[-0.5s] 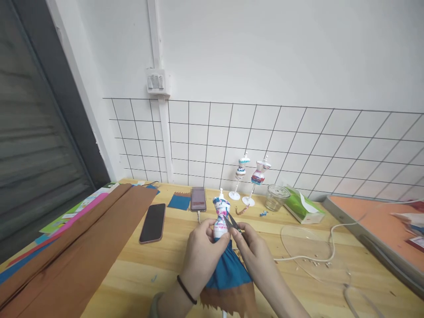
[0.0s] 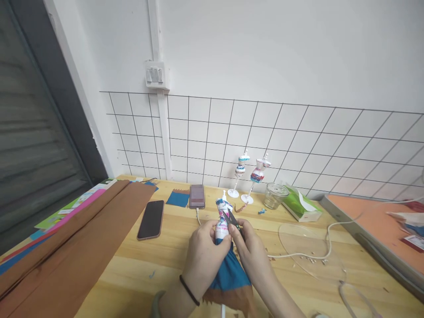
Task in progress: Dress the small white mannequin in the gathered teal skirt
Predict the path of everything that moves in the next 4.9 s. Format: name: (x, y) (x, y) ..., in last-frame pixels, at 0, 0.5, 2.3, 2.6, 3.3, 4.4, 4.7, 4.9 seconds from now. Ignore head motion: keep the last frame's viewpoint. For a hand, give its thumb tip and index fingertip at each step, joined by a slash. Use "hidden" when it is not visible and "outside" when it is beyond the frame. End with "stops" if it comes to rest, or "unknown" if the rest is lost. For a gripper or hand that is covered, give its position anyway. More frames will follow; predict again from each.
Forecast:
small white mannequin with teal skirt: (224, 252) (222, 250) (226, 255) (225, 251) (222, 253) (225, 257) (226, 259) (228, 260)
yellow and green thread snips: (237, 227) (236, 229) (236, 226) (239, 222) (254, 311) stops
left hand: (228, 235)/(228, 226) (224, 231)/(223, 226) (227, 239)/(227, 231) (228, 236)/(227, 230) (222, 235)/(215, 214) (229, 241)/(232, 234) (228, 243)/(230, 238) (231, 246)/(234, 241)
right hand: (230, 225)/(228, 225) (229, 227)/(227, 227) (231, 224)/(229, 226) (239, 218)/(235, 225) (235, 226)/(234, 233) (243, 224)/(236, 233) (237, 227)/(237, 238) (240, 228)/(241, 241)

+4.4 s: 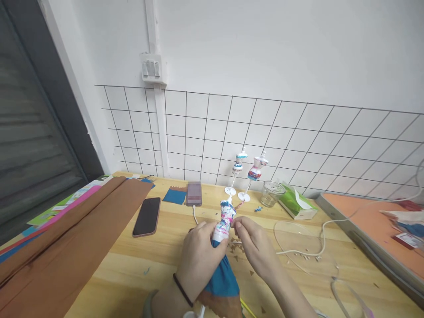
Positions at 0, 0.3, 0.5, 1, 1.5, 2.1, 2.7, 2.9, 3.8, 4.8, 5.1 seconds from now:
small white mannequin with teal skirt: (219, 254) (221, 256) (222, 257) (226, 254) (220, 254) (226, 253) (229, 255) (230, 254) hidden (220, 253) (222, 253)
tape strip with teal fabric residue: hidden hidden hidden hidden hidden hidden hidden (245, 216) (256, 215) hidden hidden
left hand: (224, 238)/(227, 231) (223, 240)/(225, 235) (226, 243)/(229, 239) (235, 240)/(235, 232) (223, 235)/(225, 230) (234, 238)/(234, 231) (238, 240)/(238, 231) (234, 237)/(241, 231) unknown
right hand: (239, 221)/(231, 230) (232, 225)/(232, 235) (235, 225)/(236, 238) (242, 216)/(242, 234) (231, 226)/(229, 234) (239, 219)/(238, 234) (241, 221)/(242, 238) (247, 216)/(247, 233) (251, 210)/(250, 231) (241, 222)/(239, 237) (242, 218)/(243, 235)

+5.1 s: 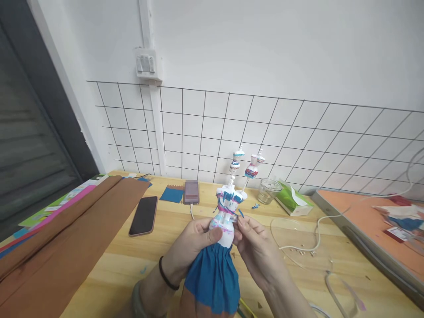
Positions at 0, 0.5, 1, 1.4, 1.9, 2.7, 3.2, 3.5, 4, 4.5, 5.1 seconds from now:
small white mannequin with teal skirt: (218, 252) (208, 250) (181, 225) (180, 225) (182, 226) (185, 230) (187, 233) (190, 236) (197, 239) (199, 241) (202, 244)
yellow and green thread snips: (245, 309) (245, 309) (245, 309) (245, 309) (245, 309) (245, 309) (245, 309) (239, 283) (230, 238) (223, 230) (223, 231)
tape strip with teal fabric residue: (239, 213) (247, 208) (230, 213) (234, 205) stops
left hand: (226, 229)/(237, 233) (193, 228)/(214, 222) (183, 201)/(193, 205) (187, 203)/(195, 206) (191, 205)/(198, 210) (194, 209)/(200, 214) (200, 215)/(203, 217) (205, 221)/(206, 214) (211, 228)/(211, 220) (208, 224)/(209, 220) (209, 225)/(208, 225)
right hand: (239, 216)/(239, 232) (247, 214)/(247, 219) (235, 216)/(231, 219) (237, 207)/(238, 206) (231, 209)/(232, 204) (245, 220)/(244, 212) (237, 254)/(248, 265) unknown

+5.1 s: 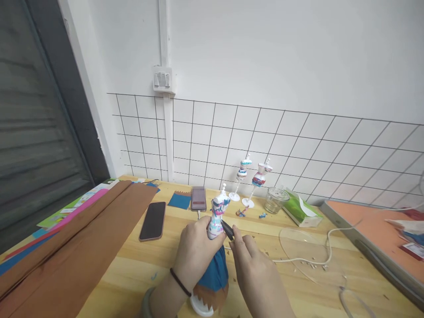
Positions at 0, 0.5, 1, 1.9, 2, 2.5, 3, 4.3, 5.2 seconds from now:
small white mannequin with teal skirt: (214, 251) (212, 248) (208, 239) (223, 235) (223, 235) (212, 232) (212, 232) (215, 243) (217, 246)
yellow and green thread snips: (235, 238) (238, 238) (241, 299) (239, 291) stops
tape strip with pink and blue residue: hidden hidden hidden (234, 224) (234, 225) (225, 243) (229, 231) (226, 227) (231, 229)
left hand: (221, 232)/(220, 231) (220, 229)/(219, 227) (219, 227)/(220, 220) (229, 237)/(231, 223) (230, 237)/(232, 226) (218, 235)/(222, 217) (220, 233)/(223, 216) (224, 227)/(224, 216) (228, 232)/(230, 223)
right hand: (238, 249)/(233, 227) (238, 245)/(234, 229) (243, 289)/(237, 292) (233, 230)/(234, 239) (236, 231)/(234, 238) (231, 253)/(228, 263) (230, 234)/(227, 236) (230, 227)/(228, 228) (233, 226)/(231, 234)

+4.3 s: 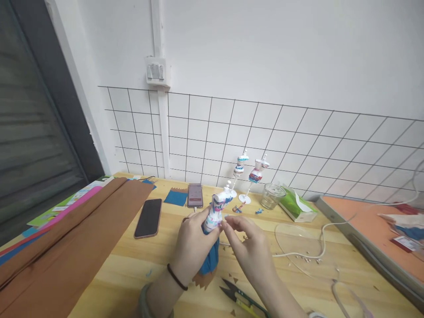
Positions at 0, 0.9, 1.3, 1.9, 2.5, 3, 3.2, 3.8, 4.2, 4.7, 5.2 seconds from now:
small white mannequin with teal skirt: (210, 240) (212, 243) (219, 248) (205, 242) (193, 237) (197, 239) (197, 240) (202, 243) (203, 243) (204, 246) (210, 245)
tape strip with pink and blue residue: (221, 223) (226, 226) (233, 229) (236, 229) (256, 207) (241, 209) stops
left hand: (219, 223)/(220, 212) (223, 229)/(225, 219) (230, 239)/(232, 228) unknown
right hand: (225, 224)/(223, 224) (228, 222)/(226, 231) (238, 223)/(237, 232) (241, 229)/(244, 235) (255, 209)/(254, 213) (235, 217)/(233, 212) (240, 219)/(238, 214) (239, 209)/(239, 207) (230, 211)/(230, 207) (242, 209)/(241, 211) (229, 216)/(223, 209)

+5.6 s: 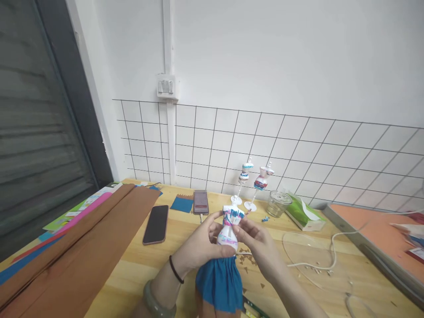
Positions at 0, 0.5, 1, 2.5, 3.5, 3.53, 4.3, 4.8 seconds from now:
small white mannequin with teal skirt: (224, 259) (212, 249) (214, 250) (211, 258) (219, 263) (218, 263) (224, 262) (228, 263)
yellow and green thread snips: (254, 309) (254, 309) hidden (248, 250) (258, 308) stops
left hand: (236, 255)/(227, 213) (227, 236)/(206, 200) (226, 237)/(207, 202) (221, 244)/(219, 208) (231, 247)/(224, 211) (231, 247)/(224, 211) (237, 249)/(214, 206) (241, 244)/(211, 202)
right hand: (233, 226)/(226, 220) (243, 279)/(239, 272) unknown

